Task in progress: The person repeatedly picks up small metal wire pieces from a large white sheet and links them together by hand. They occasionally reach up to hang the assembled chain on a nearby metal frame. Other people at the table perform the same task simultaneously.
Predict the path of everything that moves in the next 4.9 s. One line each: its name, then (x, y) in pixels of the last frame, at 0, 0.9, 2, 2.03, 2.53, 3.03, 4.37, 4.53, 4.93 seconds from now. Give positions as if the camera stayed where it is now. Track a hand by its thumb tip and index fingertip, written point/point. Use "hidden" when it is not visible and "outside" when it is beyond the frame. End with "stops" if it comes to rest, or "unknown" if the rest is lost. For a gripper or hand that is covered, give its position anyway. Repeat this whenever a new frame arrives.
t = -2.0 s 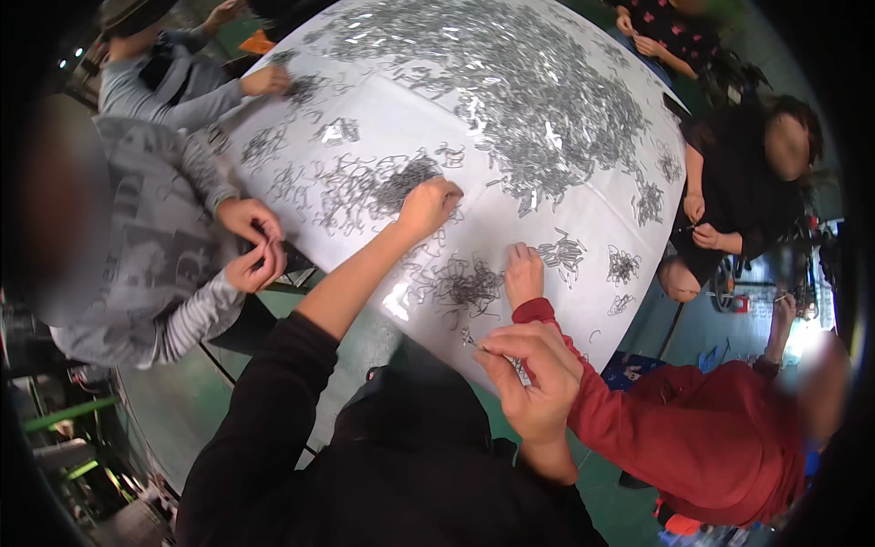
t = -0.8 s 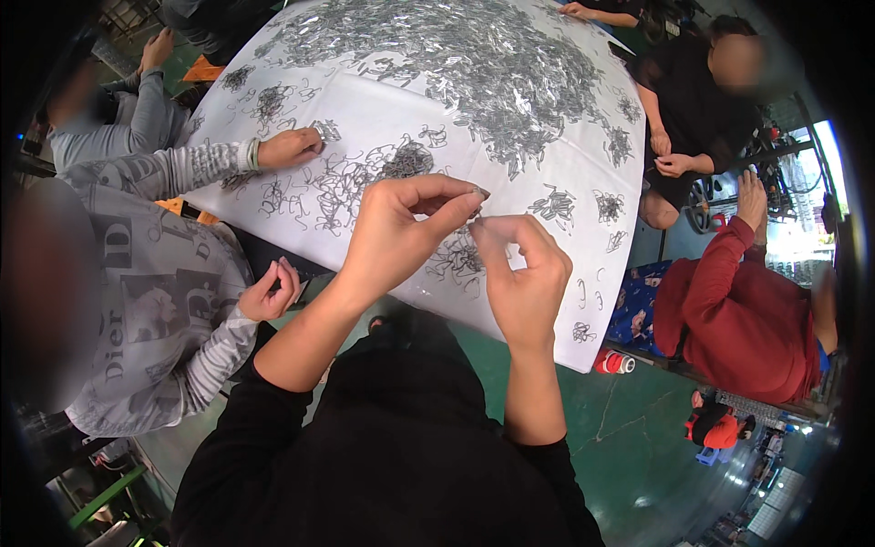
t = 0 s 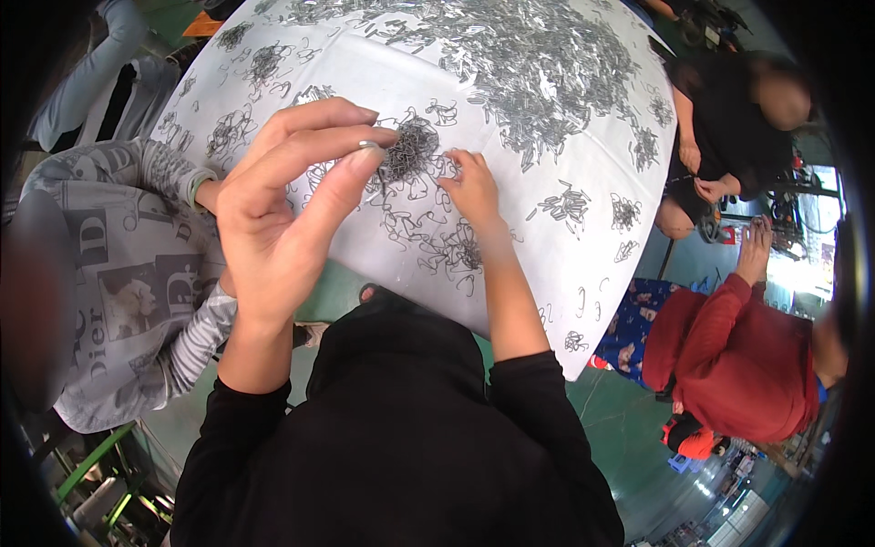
linked metal chain: (369, 146) (350, 274) (328, 336) (330, 334) (362, 335) (361, 332) (403, 364) (406, 364) (433, 342)
tangled clump of wire hooks: hidden (450, 154) (478, 170) (479, 169) hidden hidden hidden hidden hidden
bent wire hook: hidden hidden hidden hidden (492, 183) (485, 188) (405, 372) hidden hidden
left hand: (367, 161)/(380, 133) (347, 283)/(353, 247) (346, 372)/(344, 362) (348, 371)/(346, 361) (363, 355)/(365, 345) (367, 355)/(371, 347) (396, 367)/(402, 352) (401, 326)/(402, 304) (498, 146)/(498, 140)
right hand: (439, 180)/(447, 158) (464, 153)/(461, 139) (494, 156)/(495, 144) (491, 154)/(492, 141) (495, 187)/(497, 183) (485, 195)/(497, 195) (411, 375)/(434, 375) (419, 380)/(437, 388) (428, 388)/(439, 390)

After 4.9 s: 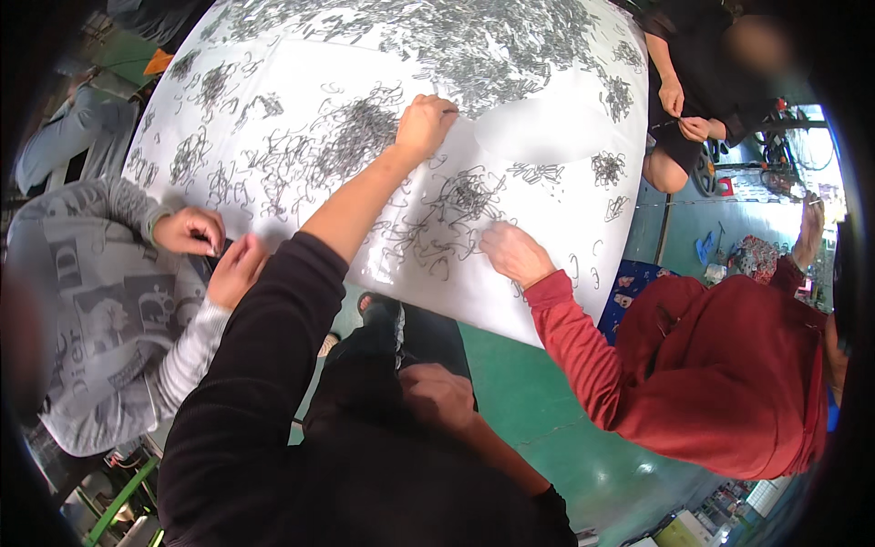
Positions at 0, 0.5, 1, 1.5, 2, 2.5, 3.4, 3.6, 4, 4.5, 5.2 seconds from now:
linked metal chain: (401, 332) (406, 333) (373, 355) (360, 353) (350, 325) (354, 335) (381, 357) (387, 352) (407, 329) (399, 341) (365, 373)
flat metal link: hidden (454, 101) (372, 337) hidden hidden hidden hidden hidden hidden hidden hidden
bent wire hook: hidden hidden hidden hidden (396, 170) (432, 174) (387, 362) hidden hidden hidden hidden
flat metal link: hidden hidden hidden hidden hidden hidden hidden hidden (471, 111) (438, 177) (360, 365)
left hand: (453, 117)/(452, 112) (457, 112)/(452, 104) (366, 346)/(367, 337) (350, 356)/(348, 348) (365, 354)/(361, 346) (363, 351)/(360, 345) (380, 364)/(376, 348) (383, 286)/(375, 266) (469, 115)/(465, 110) (433, 187)/(429, 179) (353, 366)/(351, 357)
right hand: (403, 384)/(412, 385) (400, 374)/(409, 376) (376, 361)/(388, 367) (365, 358)/(374, 358) (403, 170)/(405, 167) (432, 179)/(435, 169) (398, 366)/(415, 363) (402, 370)/(418, 376) (409, 371)/(421, 374) (397, 368)/(410, 373) (372, 373)/(378, 378)

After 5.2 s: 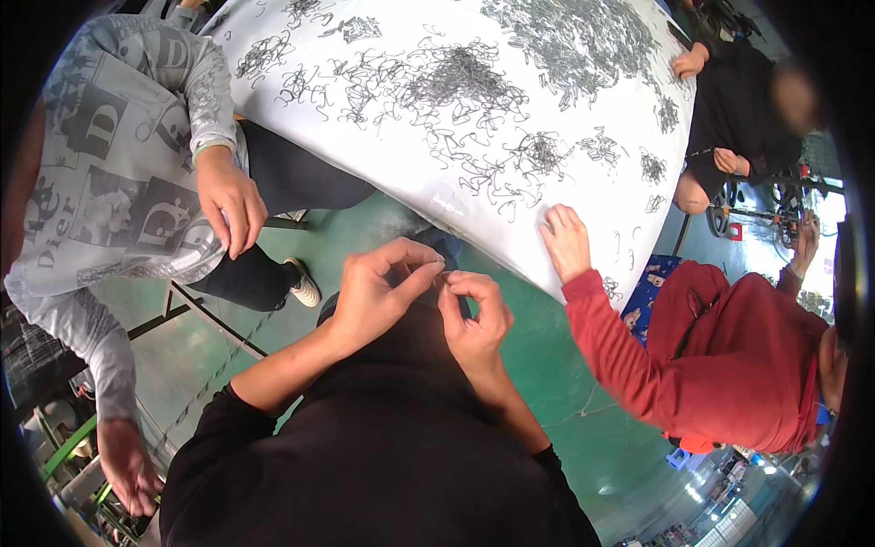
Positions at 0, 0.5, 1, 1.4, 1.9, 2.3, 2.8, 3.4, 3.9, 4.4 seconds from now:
linked metal chain: (443, 278) (428, 261) (425, 247) (418, 223) (429, 224) (451, 223) (467, 221) (471, 225) (449, 228) (434, 240)
bent wire hook: hidden hidden (431, 120) (477, 128) (430, 235) hidden hidden hidden hidden hidden
flat metal link: hidden hidden hidden hidden hidden hidden hidden (542, 96) (466, 196) (432, 224)
left hand: (433, 266)/(433, 257) (424, 270)/(423, 259) (428, 256)/(424, 243) (413, 231)/(411, 219) (419, 231)/(421, 219) (437, 218)/(438, 204) (542, 98)/(541, 93) (538, 97)/(538, 91) (462, 195)/(461, 191) (423, 232)/(422, 224)
right hand: (445, 283)/(456, 285) (465, 199)/(469, 196) (433, 118)/(439, 117) (476, 126)/(484, 118) (444, 227)/(465, 213) (462, 234)/(480, 228) (457, 255)/(471, 254) (459, 255)/(470, 258) (452, 247)/(468, 245) (434, 248)/(449, 243)

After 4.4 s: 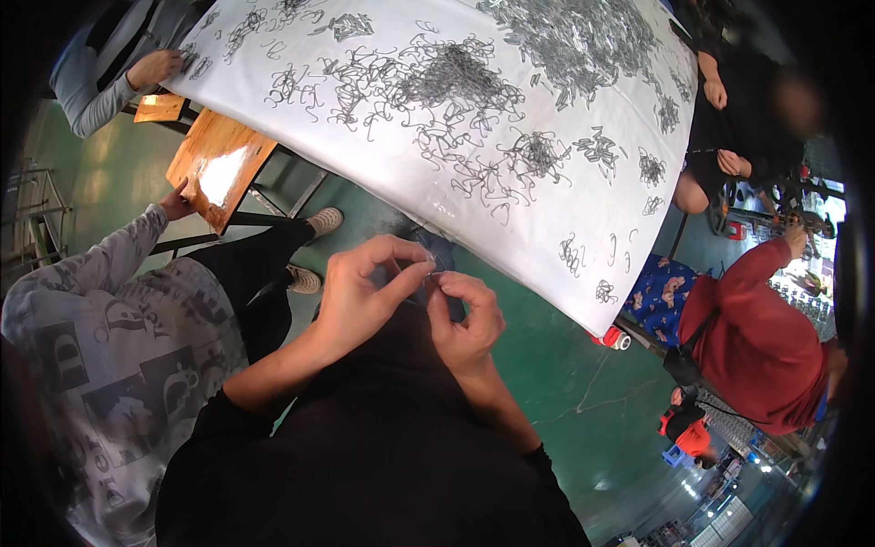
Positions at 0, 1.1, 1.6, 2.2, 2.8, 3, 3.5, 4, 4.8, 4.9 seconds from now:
linked metal chain: (432, 278) (402, 232) (423, 255) (440, 266) (453, 265) (453, 268) (459, 274) (451, 271) (431, 262) (431, 266)
bent wire hook: hidden (472, 109) (440, 262) hidden hidden hidden hidden hidden hidden hidden
flat metal link: hidden hidden hidden hidden (551, 82) (535, 76) (467, 237) hidden hidden hidden
bent wire hook: hidden hidden hidden hidden hidden hidden hidden hidden (466, 129) (478, 147)
left hand: (420, 270)/(420, 262) (409, 254)/(406, 247) (413, 263)/(415, 251) (453, 170)/(456, 152) (541, 89)/(543, 84) (525, 83)/(525, 78) (456, 246)/(460, 237) (439, 276)/(442, 262) (418, 272)/(420, 261) (419, 275)/(422, 264)
right hand: (432, 284)/(449, 283) (473, 111)/(478, 110) (452, 259)/(472, 244) (455, 290)/(477, 295) (445, 310)/(454, 301) (443, 307)/(457, 304) (464, 285)/(478, 290) (451, 278)/(463, 275) (465, 130)/(472, 130) (475, 147)/(483, 142)

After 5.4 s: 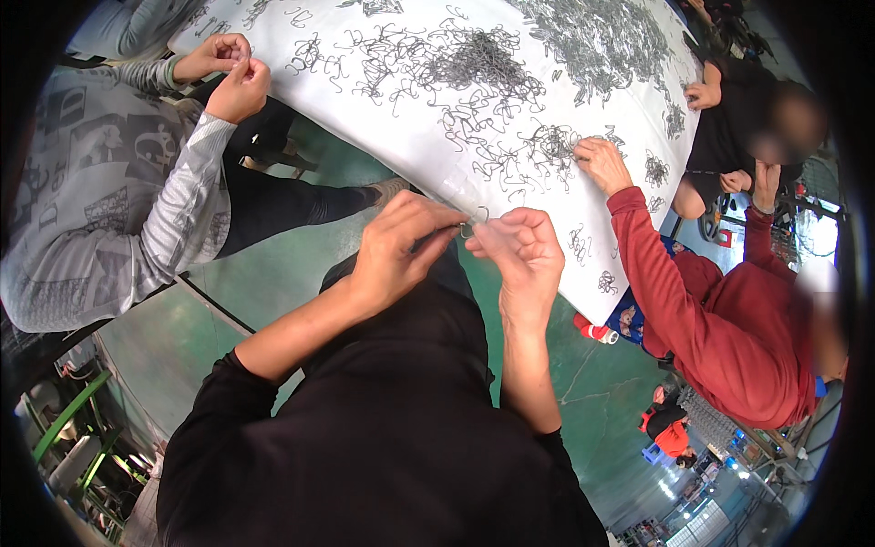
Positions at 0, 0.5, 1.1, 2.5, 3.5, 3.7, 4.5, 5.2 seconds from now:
linked metal chain: (461, 226) (469, 224) (476, 216) (429, 219) (454, 227) (468, 228) (497, 217) (467, 240)
flat metal link: hidden hidden hidden hidden hidden hidden (544, 73) (490, 196)
left hand: (449, 233)/(461, 216) (491, 125)/(495, 111) (543, 87)/(544, 79) (424, 227)/(421, 215) (439, 235)/(444, 223) (453, 235)/(463, 219) (534, 78)/(537, 74) (482, 202)/(482, 192)
right hand: (482, 226)/(502, 217) (474, 247)/(493, 251) (464, 245)/(486, 245) (450, 194)/(462, 188) (498, 200)/(521, 178) (493, 231)/(517, 215) (484, 254)/(512, 254) (472, 244)/(495, 247)

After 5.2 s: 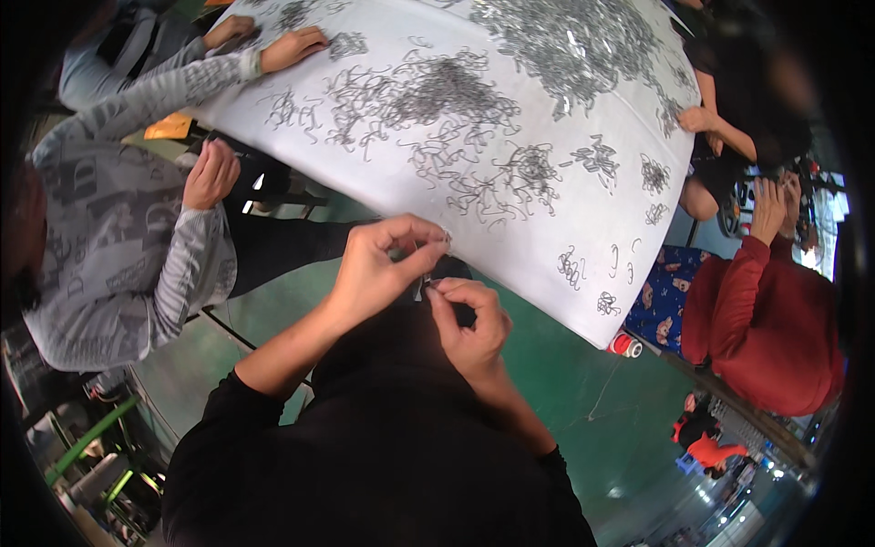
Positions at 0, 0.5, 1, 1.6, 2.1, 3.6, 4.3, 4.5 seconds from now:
linked metal chain: (424, 287) (399, 286) (378, 277) (393, 278) (423, 281) hidden (430, 289) (432, 297)
flat metal link: (447, 239) (394, 278) hidden hidden hidden hidden hidden hidden
bent wire hook: hidden hidden (404, 151) (434, 139) (433, 287) hidden hidden hidden
left hand: (439, 247)/(439, 236) (386, 284)/(384, 272) (372, 287)/(366, 276) (389, 285)/(384, 274) (416, 285)/(414, 275) (541, 121)/(537, 117) (425, 277)/(424, 268) (423, 286)/(424, 278)
right hand: (431, 290)/(450, 292) (401, 292)/(413, 293) (404, 161)/(410, 160) (430, 127)/(429, 136) (456, 278)/(466, 263) (445, 270)/(448, 271) (431, 297)/(439, 306) (433, 300)/(442, 308)

